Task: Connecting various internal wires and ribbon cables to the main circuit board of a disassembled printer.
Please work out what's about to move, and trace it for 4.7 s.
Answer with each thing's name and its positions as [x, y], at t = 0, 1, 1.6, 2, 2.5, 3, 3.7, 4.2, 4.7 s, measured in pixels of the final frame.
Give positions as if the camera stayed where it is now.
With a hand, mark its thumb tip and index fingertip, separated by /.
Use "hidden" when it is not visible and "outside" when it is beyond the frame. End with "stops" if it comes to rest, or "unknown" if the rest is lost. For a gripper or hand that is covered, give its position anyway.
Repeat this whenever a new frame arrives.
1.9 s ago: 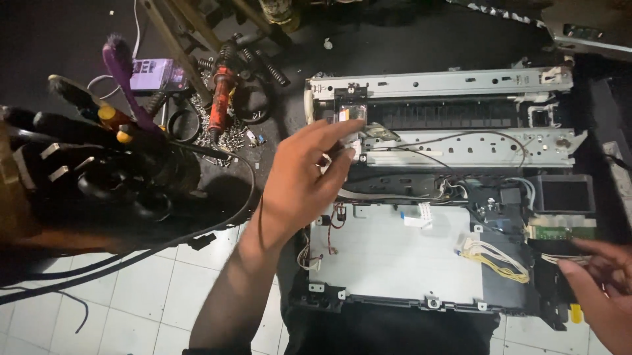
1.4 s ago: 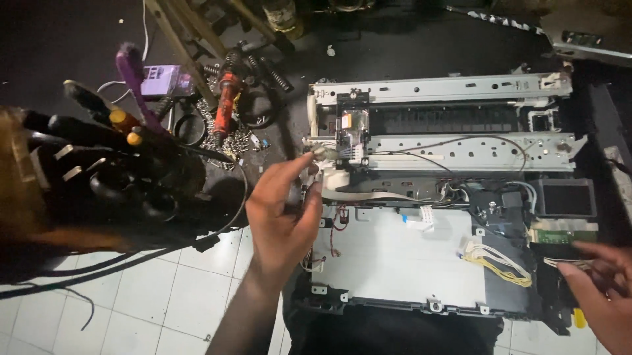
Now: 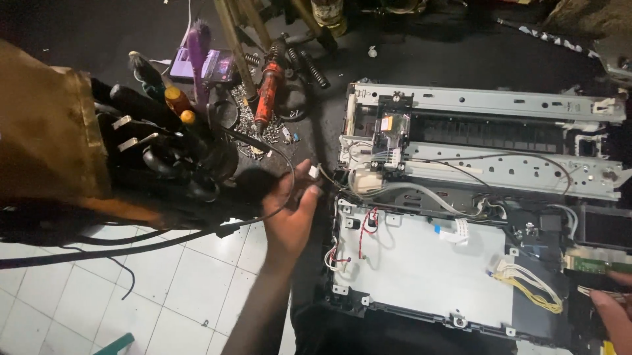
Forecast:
white flat ribbon cable: [393, 187] [404, 194] stops
black tweezers: hidden outside outside outside [600, 213] [611, 201] outside outside [631, 182]
left hand: [314, 188]/[308, 161] outside unknown
right hand: [591, 290]/[610, 273] [605, 312]/[623, 275] outside outside [577, 226]/[552, 192] [577, 203]/[579, 196] [606, 176]/[615, 166] [631, 176]/[605, 148] [591, 181]/[608, 169]

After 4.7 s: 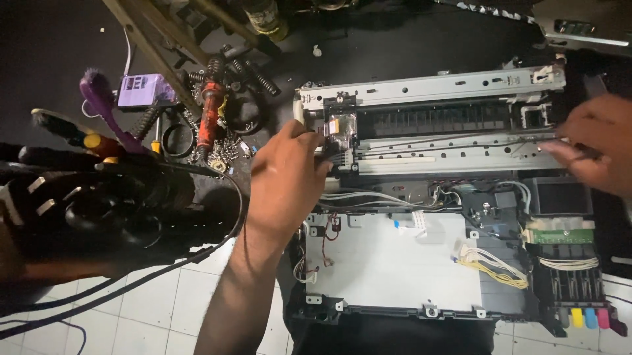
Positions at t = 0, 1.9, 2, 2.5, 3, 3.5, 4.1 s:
black print head carriage: [341, 131] [357, 125] [357, 127] [349, 134] [349, 134] [349, 134] [339, 134]
thin black wire: [474, 145] hidden hidden [503, 143] [449, 150] hidden hidden
black tweezers: [583, 149] hidden hidden [591, 161] [507, 137] [385, 128] [369, 128]
left hand: [328, 167]/[319, 143] [323, 150]/[366, 146] [313, 153]/[366, 147] [285, 150]/[282, 127] [268, 159]/[276, 142] [271, 165]/[278, 153] [280, 152]/[285, 145]

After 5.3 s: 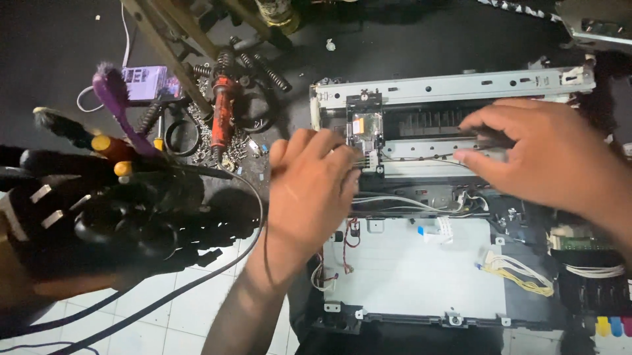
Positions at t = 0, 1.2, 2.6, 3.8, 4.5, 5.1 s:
grey wire bundle with white connector: [363, 161] [363, 160] [366, 161] [324, 139] [298, 147] [294, 152]
black tweezers: [489, 138] [407, 164] [408, 163] [407, 169] [408, 169] [449, 119]
left hand: [355, 170]/[357, 157] [355, 156]/[357, 156] [347, 169]/[349, 171] [317, 167]/[309, 122] [307, 166]/[324, 142] [358, 178]/[362, 194]
right hand: [462, 157]/[466, 131] [397, 172]/[398, 162] [396, 166]/[398, 164] [397, 170]/[393, 175] [390, 181]/[392, 170] [431, 132]/[427, 125]

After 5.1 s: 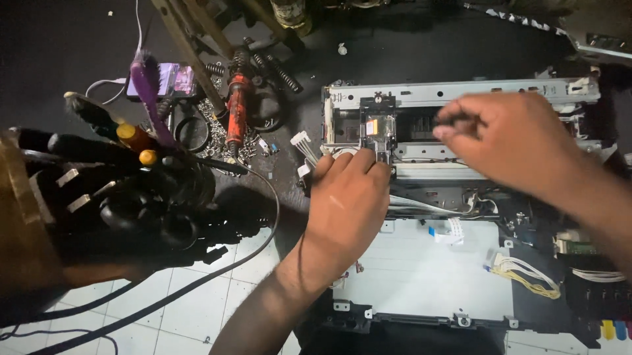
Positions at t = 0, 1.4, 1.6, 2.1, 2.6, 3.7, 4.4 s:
black print head carriage: [378, 133] [378, 136] [377, 136] [363, 134] [354, 134] [353, 128] [354, 128]
white flat ribbon cable: [410, 203] [395, 205] [392, 198] [398, 197] [398, 197] hidden hidden
grey wire bundle with white connector: [308, 150] [354, 208] [292, 171] [277, 182] [277, 182] hidden hidden
black tweezers: [461, 122] [399, 95] [395, 96] [381, 92] [381, 81] [409, 113] [407, 107]
left hand: [371, 178]/[374, 194] [345, 207]/[344, 212] [355, 194]/[348, 200] [359, 175]/[355, 190] [337, 185]/[349, 185] [338, 149]/[341, 165] [342, 162]/[340, 173]
right hand: [444, 135]/[439, 128] [379, 108]/[392, 103] [376, 106]/[390, 103] [363, 105]/[377, 106] [365, 97]/[367, 103] [401, 106]/[377, 117] [392, 105]/[369, 101]

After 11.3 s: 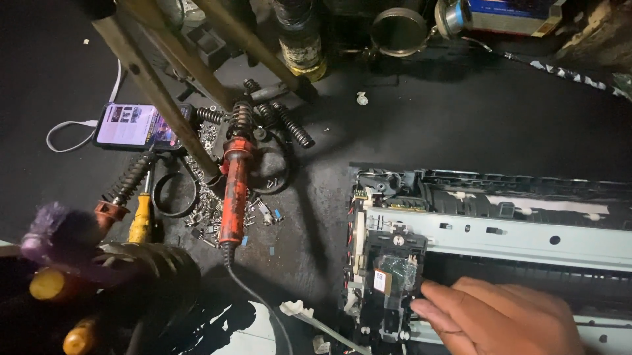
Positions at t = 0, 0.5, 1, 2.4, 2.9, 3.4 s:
black print head carriage: [393, 286] [390, 281] [392, 277] [401, 273] stops
grey wire bundle with white connector: [316, 323] [316, 323] [316, 323] [376, 345] outside [331, 310]
right hand: [432, 306]/[432, 290] [418, 302]/[421, 284] [411, 266]/[405, 253] outside/[458, 331] outside outside

